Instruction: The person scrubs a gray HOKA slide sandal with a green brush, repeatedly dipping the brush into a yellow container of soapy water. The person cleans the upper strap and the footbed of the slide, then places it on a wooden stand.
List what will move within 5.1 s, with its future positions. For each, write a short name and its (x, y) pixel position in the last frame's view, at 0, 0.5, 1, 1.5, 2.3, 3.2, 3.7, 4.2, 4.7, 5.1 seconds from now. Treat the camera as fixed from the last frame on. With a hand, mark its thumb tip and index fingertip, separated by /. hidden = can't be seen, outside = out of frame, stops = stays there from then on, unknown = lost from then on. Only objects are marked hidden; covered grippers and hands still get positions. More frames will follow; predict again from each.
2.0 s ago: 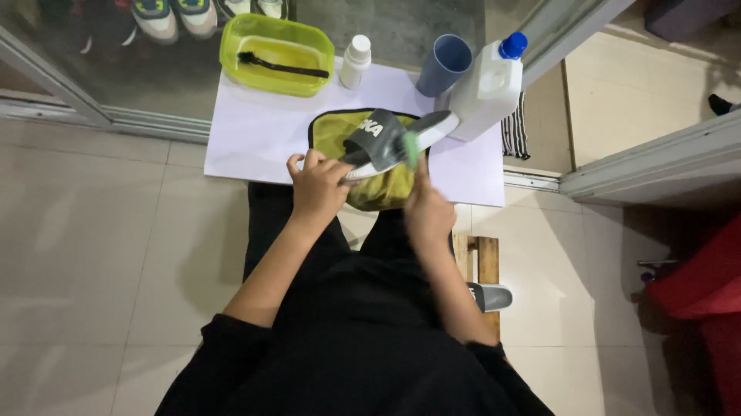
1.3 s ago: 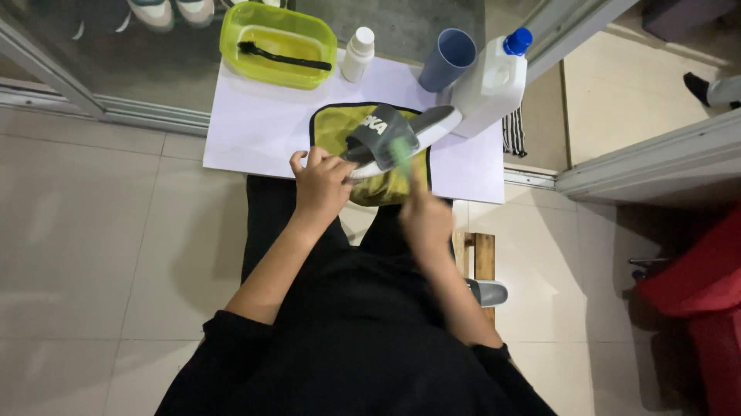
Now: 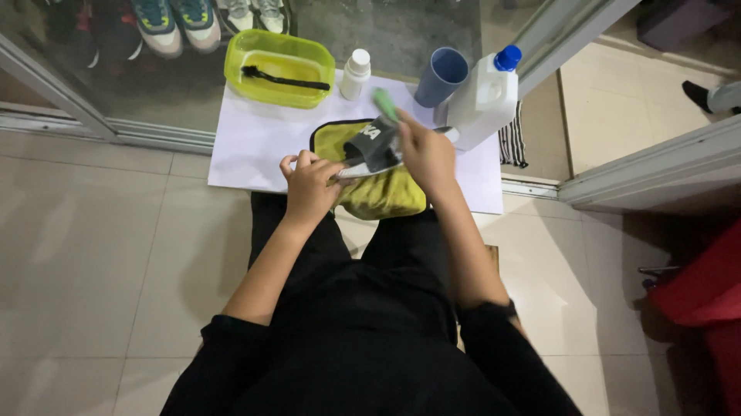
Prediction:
gray HOKA slide sandal: (382, 150) (357, 150) (372, 147) (389, 151) (392, 157) (393, 163) (384, 158) (387, 153) stops
green scrub brush: (389, 111) (300, 65) (356, 71) (407, 170) (405, 167) (415, 175) (418, 186) (380, 171) (371, 181) (380, 176)
left hand: (346, 183)/(343, 171) (351, 175)/(341, 160) (347, 176)/(347, 165) (343, 185)/(349, 177) (340, 188)/(352, 182) (342, 190)/(353, 186) (337, 215)/(349, 188) (357, 166)/(349, 169) stops
right hand: (400, 127)/(396, 112) (320, 70)/(315, 72) (369, 98)/(359, 65) (412, 200)/(409, 175) (408, 200)/(403, 183) (419, 207)/(412, 199) (417, 210)/(421, 187) (392, 199)/(383, 177) (381, 209)/(371, 187) (386, 205)/(378, 184)

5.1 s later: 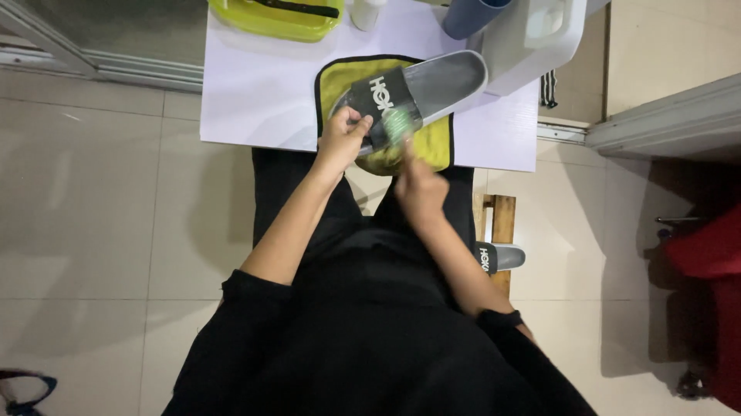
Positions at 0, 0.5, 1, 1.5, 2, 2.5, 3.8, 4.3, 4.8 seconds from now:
green scrub brush: (401, 131) (388, 123) (422, 80) (370, 107) (375, 134) (365, 71) (386, 119) (388, 75) (397, 105)
left hand: (372, 117)/(364, 119) (367, 111)/(369, 116) (347, 98)/(368, 114) (340, 95)/(362, 110) (328, 91)/(353, 97) (375, 128)/(372, 123) (373, 123)/(369, 121) (378, 118)/(368, 122) (379, 124)/(371, 126)
right hand: (406, 164)/(398, 142) (395, 156)/(390, 135) (429, 124)/(425, 84) (380, 145)/(363, 112) (395, 177)/(379, 135) (376, 98)/(363, 78) (392, 160)/(385, 122) (400, 93)/(392, 90) (399, 111)/(409, 128)

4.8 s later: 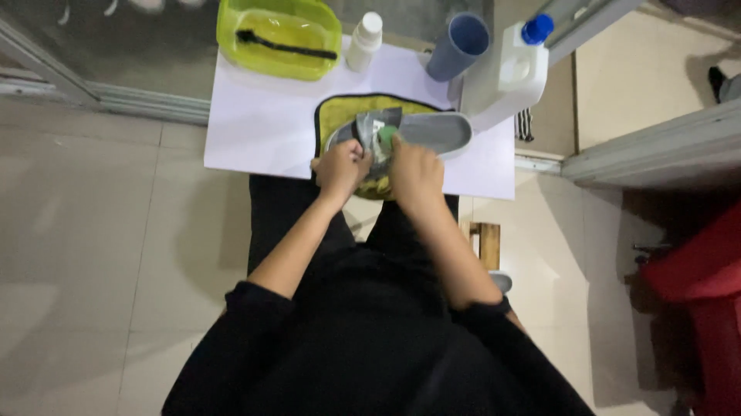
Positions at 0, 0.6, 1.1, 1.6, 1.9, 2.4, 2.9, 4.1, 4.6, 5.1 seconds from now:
green scrub brush: (389, 140) (393, 138) (405, 121) (404, 133) (395, 169) (395, 164) (389, 166) (430, 169) (416, 145) (380, 175)
left hand: (373, 156)/(365, 158) (373, 156)/(365, 161) (372, 155)/(365, 161) (375, 153)/(368, 157) (376, 153)/(369, 154) (373, 152)/(368, 155) (372, 150)/(366, 152) (375, 135)/(370, 138) (349, 172)/(351, 156) (345, 168)/(354, 158)
right hand: (391, 145)/(400, 161) (400, 170)/(392, 142) (408, 156)/(408, 126) (407, 168)/(407, 134) (395, 210)/(397, 172) (387, 193)/(395, 162) (391, 207)/(393, 167) (424, 193)/(433, 173) (415, 173)/(418, 148) (389, 209)/(380, 194)

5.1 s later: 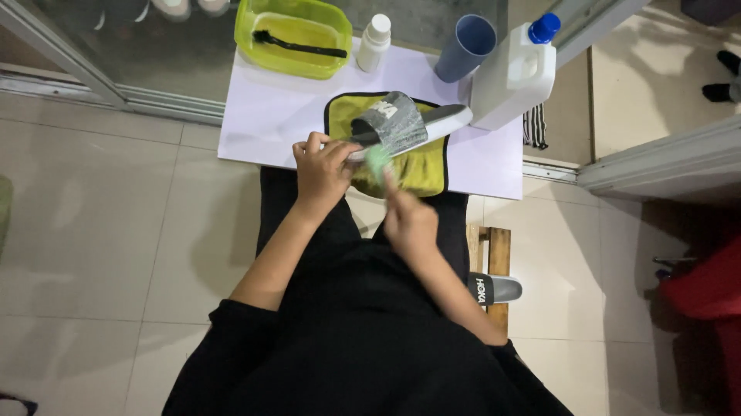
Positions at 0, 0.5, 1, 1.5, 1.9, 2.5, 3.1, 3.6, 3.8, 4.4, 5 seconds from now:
gray HOKA slide sandal: (401, 129) (409, 130) (418, 133) (423, 142) (421, 134) (413, 132) (413, 133) (415, 130) (415, 131) (420, 130) (421, 129)
green scrub brush: (382, 166) (426, 159) (388, 191) (443, 184) (432, 179) (430, 162) (436, 159) (405, 176) (422, 173) (421, 175) (407, 178)
left hand: (350, 161)/(358, 151) (379, 170)/(385, 160) (388, 178)/(396, 168) (403, 188)/(406, 181) (396, 184)/(398, 178) (403, 175)/(388, 168) (399, 174)/(386, 168) (390, 173)/(390, 167) (398, 177)/(393, 170) (398, 171)/(400, 167) (387, 170)/(397, 166)
right hand: (390, 200)/(382, 185) (429, 192)/(424, 162) (400, 223)/(395, 199) (436, 213)/(441, 188) (428, 206)/(434, 185) (428, 193)/(429, 170) (429, 191)/(431, 166) (412, 206)/(412, 183) (420, 202)/(422, 179) (418, 207)/(421, 179) (410, 210)/(409, 188)

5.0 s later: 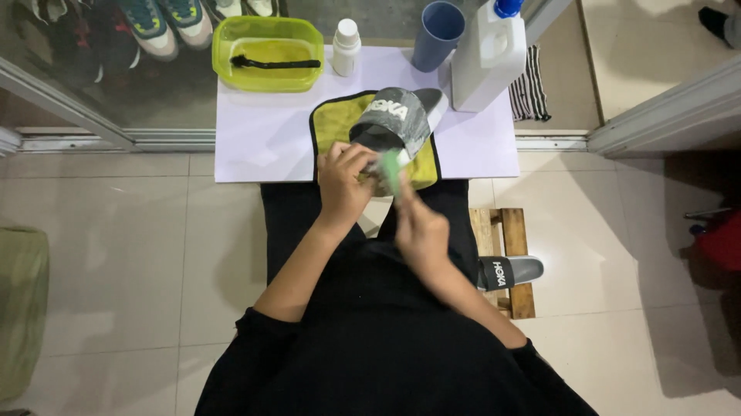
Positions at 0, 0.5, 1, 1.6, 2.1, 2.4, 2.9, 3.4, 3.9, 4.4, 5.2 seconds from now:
gray HOKA slide sandal: (398, 125) (390, 132) (384, 125) (364, 101) (380, 117) (391, 119) (391, 122) (393, 118) (397, 110) (380, 120) (374, 118)
green scrub brush: (393, 174) (434, 135) (411, 137) (455, 120) (421, 152) (431, 161) (428, 175) (431, 171) (446, 157) (423, 160) (413, 157)
left hand: (372, 169)/(380, 164) (375, 178)/(366, 171) (370, 170)/(355, 160) (375, 128)/(351, 127) (408, 158)/(392, 147) (414, 166)/(404, 160) (407, 180)/(411, 177) (379, 178)/(388, 164) (391, 156)/(399, 149) (377, 167)/(388, 162) (368, 172)/(381, 161)
right hand: (401, 205)/(395, 184) (433, 159)/(435, 135) (415, 165)/(415, 137) (457, 139)/(457, 121) (427, 182)/(429, 153) (434, 185)/(440, 160) (429, 190)/(434, 170) (432, 192)/(438, 172) (444, 183)/(450, 158) (426, 187)/(426, 161) (415, 186)/(412, 160)

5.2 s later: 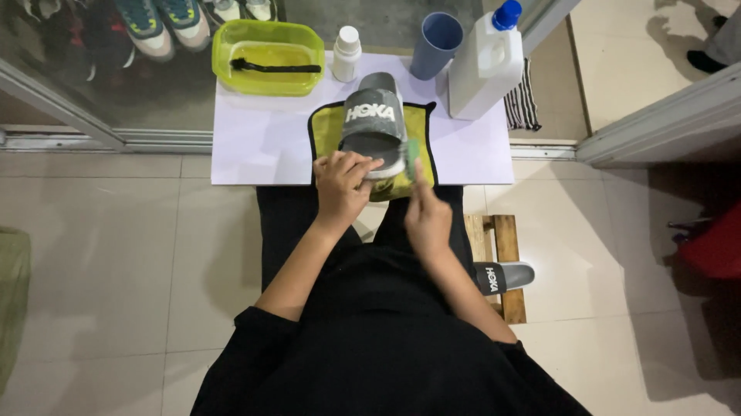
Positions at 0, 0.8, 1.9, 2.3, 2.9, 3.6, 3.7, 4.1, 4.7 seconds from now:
green scrub brush: (412, 162) (398, 178) (419, 155) (422, 152) (424, 170) (423, 180) (399, 186) (411, 181) (399, 185)
left hand: (367, 176)/(380, 165) (370, 173)/(377, 161) (370, 172)/(380, 159) (373, 169)/(381, 157) (376, 169)/(387, 163) (373, 183)/(384, 170) (377, 186)/(393, 172) (375, 179)/(386, 169) (381, 185)/(396, 171)
right hand: (413, 191)/(411, 165) (401, 205)/(398, 181) (420, 182)/(420, 155) (426, 173)/(428, 147) (444, 182)/(436, 212) (447, 176)/(449, 181) (426, 181)/(430, 183) (437, 172)/(441, 174) (423, 177)/(427, 181)

